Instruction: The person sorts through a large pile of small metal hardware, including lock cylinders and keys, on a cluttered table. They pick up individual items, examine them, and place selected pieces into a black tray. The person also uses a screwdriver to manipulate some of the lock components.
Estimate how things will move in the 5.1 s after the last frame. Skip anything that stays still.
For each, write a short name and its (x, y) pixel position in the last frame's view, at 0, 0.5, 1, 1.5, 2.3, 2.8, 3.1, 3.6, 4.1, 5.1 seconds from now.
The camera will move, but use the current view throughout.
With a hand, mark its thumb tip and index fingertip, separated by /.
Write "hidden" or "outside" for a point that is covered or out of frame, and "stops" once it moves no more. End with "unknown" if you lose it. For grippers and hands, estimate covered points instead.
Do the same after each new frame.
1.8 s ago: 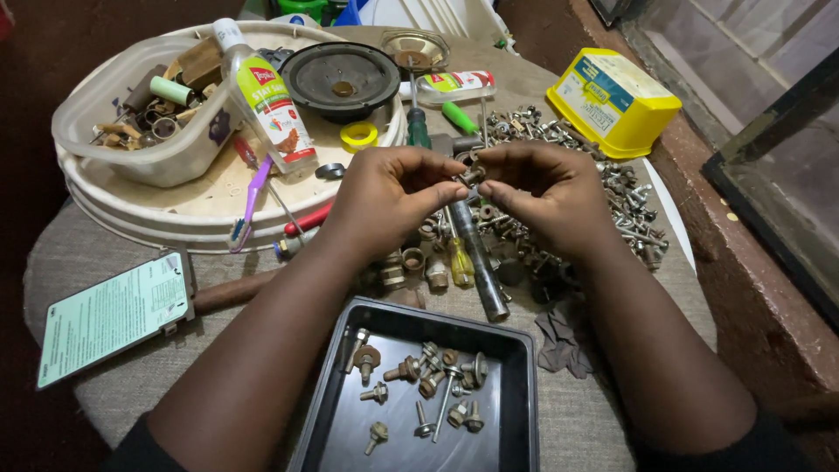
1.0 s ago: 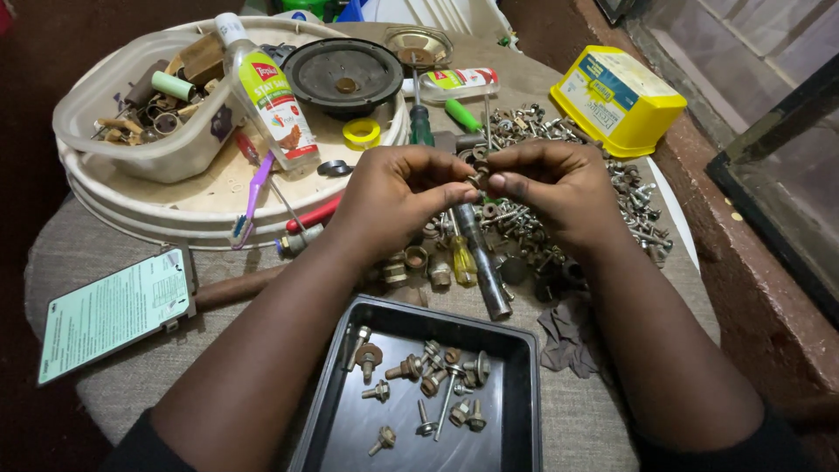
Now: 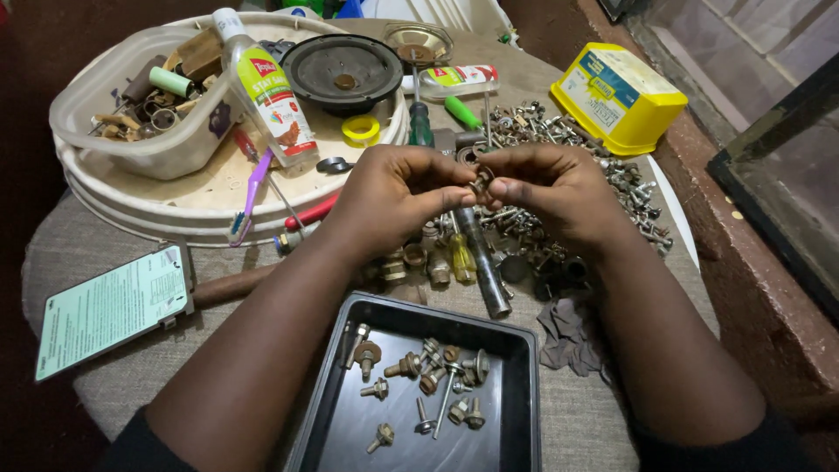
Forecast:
small rusty bolt with washer and nut: (481, 185) (475, 173) (474, 171) (472, 166) (476, 168) (475, 163) (476, 167) (475, 166) (472, 173) (468, 172)
left hand: (476, 197)/(478, 176) (463, 180)/(473, 166) (459, 177)/(470, 164) (457, 171)/(465, 154) (467, 172)/(470, 153) (463, 171)/(467, 153) (467, 174)/(467, 153) (468, 173)/(469, 151) (472, 180)/(474, 160) (459, 175)/(471, 164)
right hand: (492, 187)/(487, 158) (487, 183)/(483, 160) (490, 172)/(483, 165) (481, 185)/(478, 158) (482, 177)/(478, 169) (506, 145)/(479, 169) (477, 181)/(485, 168) (473, 180)/(491, 151) (477, 160)/(487, 188) (469, 181)/(457, 183)

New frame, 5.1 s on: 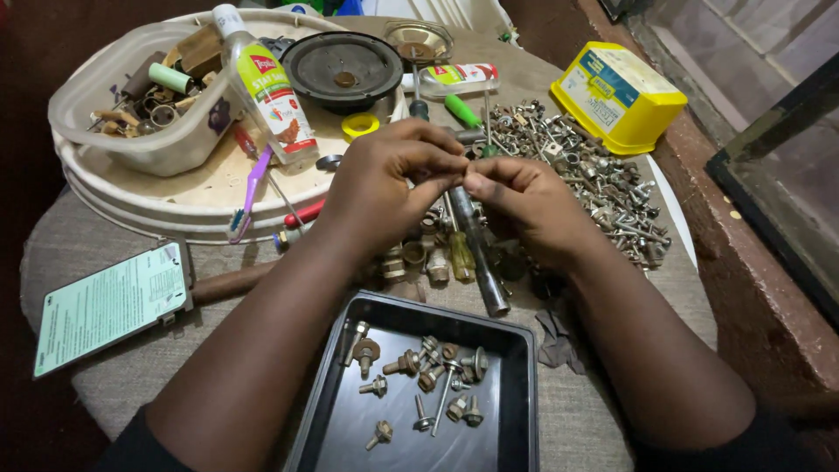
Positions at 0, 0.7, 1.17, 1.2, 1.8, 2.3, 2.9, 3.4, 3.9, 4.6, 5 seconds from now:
left hand: (458, 175)/(470, 164) (462, 179)/(477, 149) (463, 174)/(480, 140) (462, 173)/(479, 140) (462, 167)/(470, 135) (459, 160)/(460, 144) (458, 165)/(455, 150) (454, 170)/(456, 153) (467, 162)/(468, 146) (454, 161)/(460, 146) (455, 161)/(458, 145)
right hand: (468, 181)/(456, 182) (465, 190)/(461, 180) (469, 180)/(461, 185) (471, 179)/(461, 187) (459, 184)/(471, 162) (495, 165)/(494, 135) (466, 188)/(470, 160) (464, 191)/(463, 144) (472, 182)/(484, 149) (484, 166)/(490, 143) (478, 179)/(477, 152)

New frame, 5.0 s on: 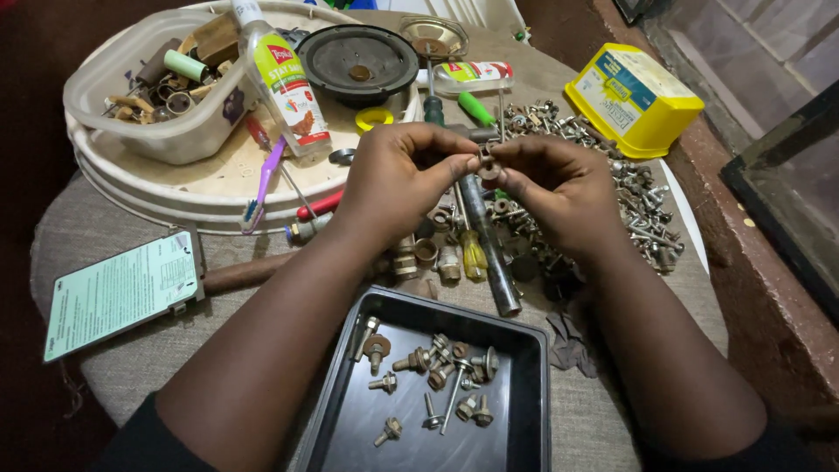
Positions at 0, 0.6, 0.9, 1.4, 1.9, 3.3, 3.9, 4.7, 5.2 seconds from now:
left hand: (474, 158)/(478, 142) (478, 158)/(483, 144) (479, 158)/(484, 144) (478, 164)/(484, 153) (476, 157)/(481, 146) (484, 170)/(487, 154) (486, 166)/(486, 151) (487, 167)/(476, 188) (479, 163)/(480, 172)
right hand: (496, 177)/(496, 150) (500, 162)/(500, 139) (505, 161)/(505, 139) (503, 155)/(495, 163) (497, 173)/(500, 150) (486, 191)/(492, 155) (490, 173)/(482, 152) (495, 170)/(480, 143) (497, 173)/(490, 143)

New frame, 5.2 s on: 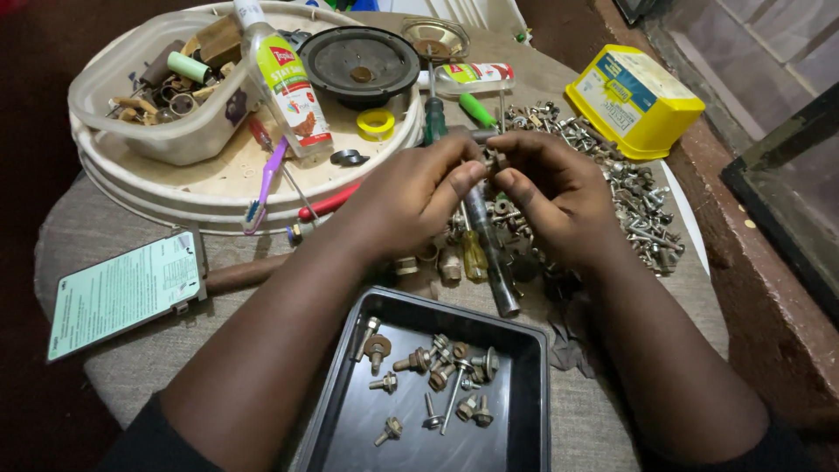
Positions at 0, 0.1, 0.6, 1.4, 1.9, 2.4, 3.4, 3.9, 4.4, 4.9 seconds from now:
small rusty bolt with washer and nut: (493, 161) (489, 161) (489, 159) (493, 167) (495, 179) (489, 172) (485, 168) (481, 155) (494, 166) (483, 158)
left hand: (479, 162)/(480, 172) (477, 163)/(480, 169) (472, 167)/(476, 179) (477, 170)/(484, 196) (492, 176)/(477, 207) (472, 164)/(464, 201) (473, 155)/(462, 193) (465, 141)/(458, 183) (485, 157)/(468, 198) (472, 146)/(456, 185)
right hand: (497, 173)/(490, 143) (496, 171)/(486, 143) (500, 171)/(490, 142) (507, 168)/(491, 180) (499, 152)/(519, 222) (484, 186)/(481, 164) (481, 178)/(483, 162) (487, 176)/(493, 145) (512, 166)/(496, 160) (479, 193)/(494, 131)

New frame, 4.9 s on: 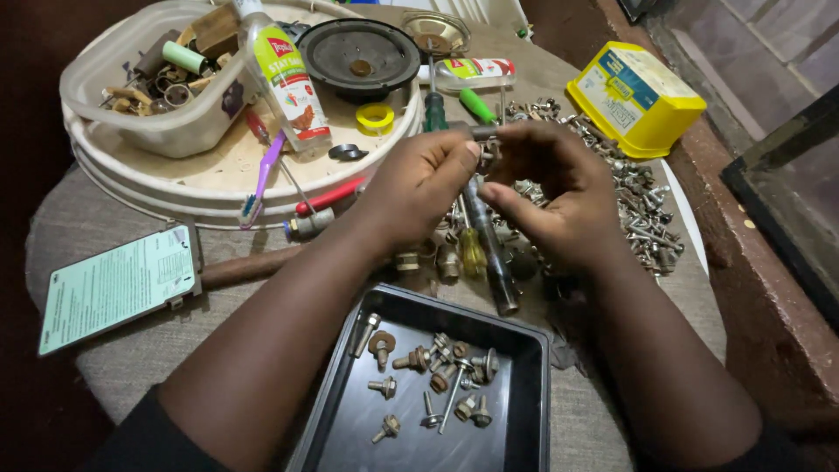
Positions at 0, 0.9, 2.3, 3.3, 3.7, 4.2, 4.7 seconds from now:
small rusty bolt with washer and nut: (486, 156) (488, 161) (501, 168) (490, 163) (486, 165) (497, 158) (493, 159)
left hand: (475, 143)/(459, 182) (480, 145)/(465, 187) (489, 162)/(482, 200) (480, 140)/(466, 185) (478, 145)/(464, 187) (467, 136)/(479, 148) (487, 160)/(488, 134)
right hand: (482, 191)/(499, 128) (484, 172)/(485, 160) (522, 154)/(508, 206) (479, 170)/(485, 151) (467, 176)/(495, 169) (486, 174)/(498, 145) (481, 180)/(508, 102)

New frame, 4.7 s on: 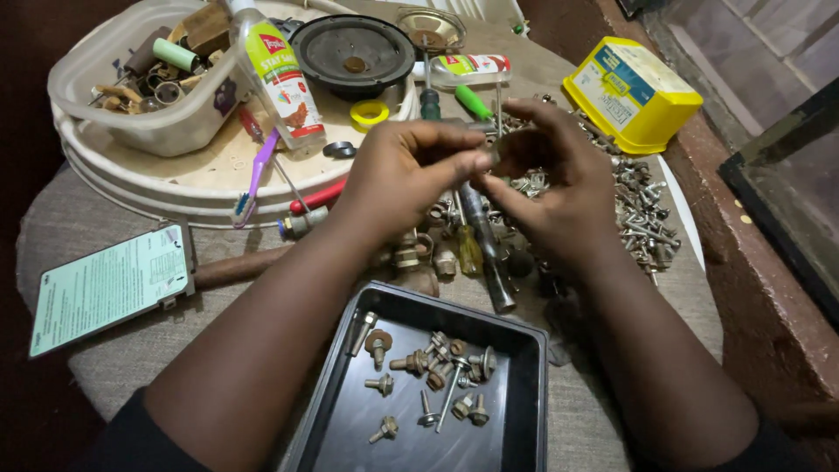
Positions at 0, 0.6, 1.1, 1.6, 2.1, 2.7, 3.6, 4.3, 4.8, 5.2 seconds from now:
small rusty bolt with washer and nut: (490, 156) (491, 158) (496, 163) (489, 156) (497, 159) (500, 171) (494, 159) (508, 157) (496, 157) (493, 162)
left hand: (484, 157)/(485, 130) (484, 161)/(489, 131) (487, 172)/(497, 152) (479, 157)/(480, 143) (487, 171)/(497, 149) (493, 178)/(504, 164) (483, 165)/(494, 140) (498, 164)/(511, 140) (489, 166)/(497, 141) (490, 176)/(496, 143)
right hand: (478, 177)/(505, 98) (500, 163)/(486, 162) (504, 156)/(502, 183) (496, 164)/(481, 171) (502, 172)/(494, 192) (504, 171)/(511, 197) (496, 166)/(487, 149) (519, 164)/(510, 181) (505, 163)/(497, 168) (509, 161)/(498, 179)

